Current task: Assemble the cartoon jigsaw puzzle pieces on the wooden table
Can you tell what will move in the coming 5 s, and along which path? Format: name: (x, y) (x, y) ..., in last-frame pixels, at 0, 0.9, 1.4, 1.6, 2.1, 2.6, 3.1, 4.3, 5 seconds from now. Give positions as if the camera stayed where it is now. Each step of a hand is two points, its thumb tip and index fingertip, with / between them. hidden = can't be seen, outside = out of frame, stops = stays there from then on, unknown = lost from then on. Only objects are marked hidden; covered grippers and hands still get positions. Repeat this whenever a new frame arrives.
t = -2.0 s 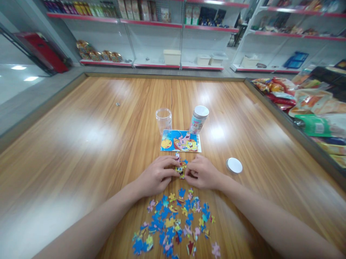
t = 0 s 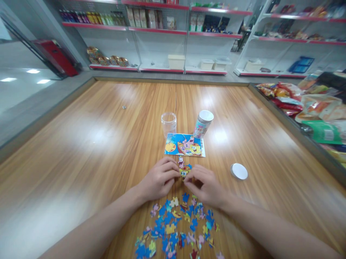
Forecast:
small yellow puzzle piece: (175, 202) (175, 195) (177, 199) stops
right hand: (188, 182)/(187, 185) (178, 199)/(178, 194) (186, 176)/(186, 174) (192, 172)/(186, 171) (188, 178)/(187, 179) (184, 187)/(183, 184) (187, 183)/(186, 178) (188, 183)/(187, 187) (190, 182)/(189, 187)

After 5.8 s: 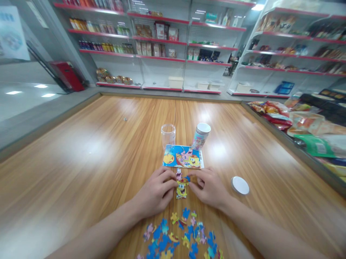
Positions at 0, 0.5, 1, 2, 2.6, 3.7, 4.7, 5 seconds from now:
right hand: (192, 183)/(189, 177) (192, 183)/(189, 179) (192, 183)/(192, 182) (191, 184)/(197, 189) (192, 183)/(195, 188) (192, 188)/(195, 193) (192, 201)/(197, 207) (191, 202)/(195, 209)

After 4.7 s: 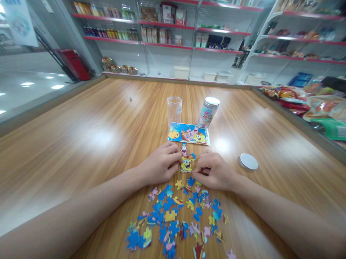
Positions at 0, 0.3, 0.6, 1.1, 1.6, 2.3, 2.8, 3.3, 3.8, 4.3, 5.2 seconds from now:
yellow-green cartoon puzzle piece: (148, 234) (148, 234) (148, 234) (148, 234) (148, 234) (148, 234) (148, 234) (148, 234) (148, 234) (150, 239) (160, 251)
right hand: (196, 172)/(201, 179) (195, 173)/(200, 179) (196, 174)/(201, 179) (194, 180)/(191, 181) (195, 185)/(208, 187) (190, 193)/(207, 189) (192, 189)/(207, 189) (188, 238)/(179, 228) (182, 235)/(175, 229) (164, 254)/(156, 245) (162, 257)/(164, 242)

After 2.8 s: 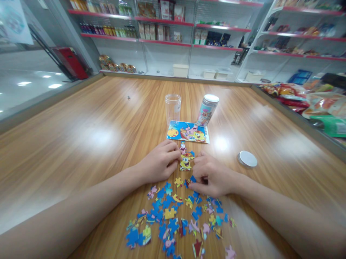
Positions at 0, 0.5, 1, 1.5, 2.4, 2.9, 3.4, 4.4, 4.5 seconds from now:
yellow-green cartoon puzzle piece: (147, 231) (147, 231) (147, 231) (150, 237) (160, 248) (161, 248) (161, 249) (193, 161) (193, 161)
right hand: (191, 187)/(206, 186) (188, 235)/(178, 225) (181, 233)/(175, 226) (164, 251)/(156, 242) (162, 254)/(163, 239) (163, 248)/(167, 241) (169, 238)/(171, 248) (199, 161)/(196, 158) (199, 162)/(196, 159)

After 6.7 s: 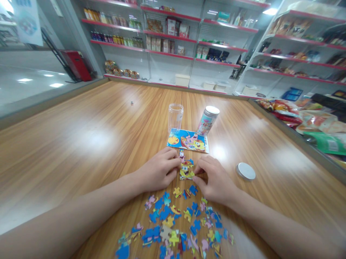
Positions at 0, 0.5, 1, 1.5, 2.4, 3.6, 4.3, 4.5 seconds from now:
left hand: (177, 168)/(180, 172) (177, 168)/(180, 172) (176, 169)/(180, 172) (177, 168)/(180, 172) (176, 168)/(180, 172) (181, 173)/(185, 169) (181, 172)/(185, 170) (183, 177)/(185, 170)
right hand: (197, 178)/(199, 177) (198, 178)/(198, 176) (197, 178)/(195, 174) (197, 178)/(196, 175) (197, 178)/(195, 174) (193, 175)/(195, 181) stops

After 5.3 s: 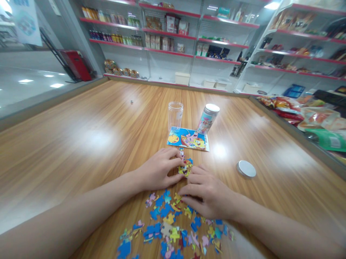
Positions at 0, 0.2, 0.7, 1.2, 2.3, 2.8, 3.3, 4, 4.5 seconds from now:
golden yellow puzzle piece: (169, 219) (169, 219) (169, 219) (169, 219) (169, 219) (169, 219) (168, 227) hidden hidden
right hand: (184, 196)/(183, 198) (191, 189)/(191, 194) (196, 191)/(196, 196) (193, 197)/(192, 199) (184, 220)/(182, 225) (194, 216)/(187, 223) (179, 230)/(173, 226) (177, 220)/(177, 220) (184, 211)/(194, 220)

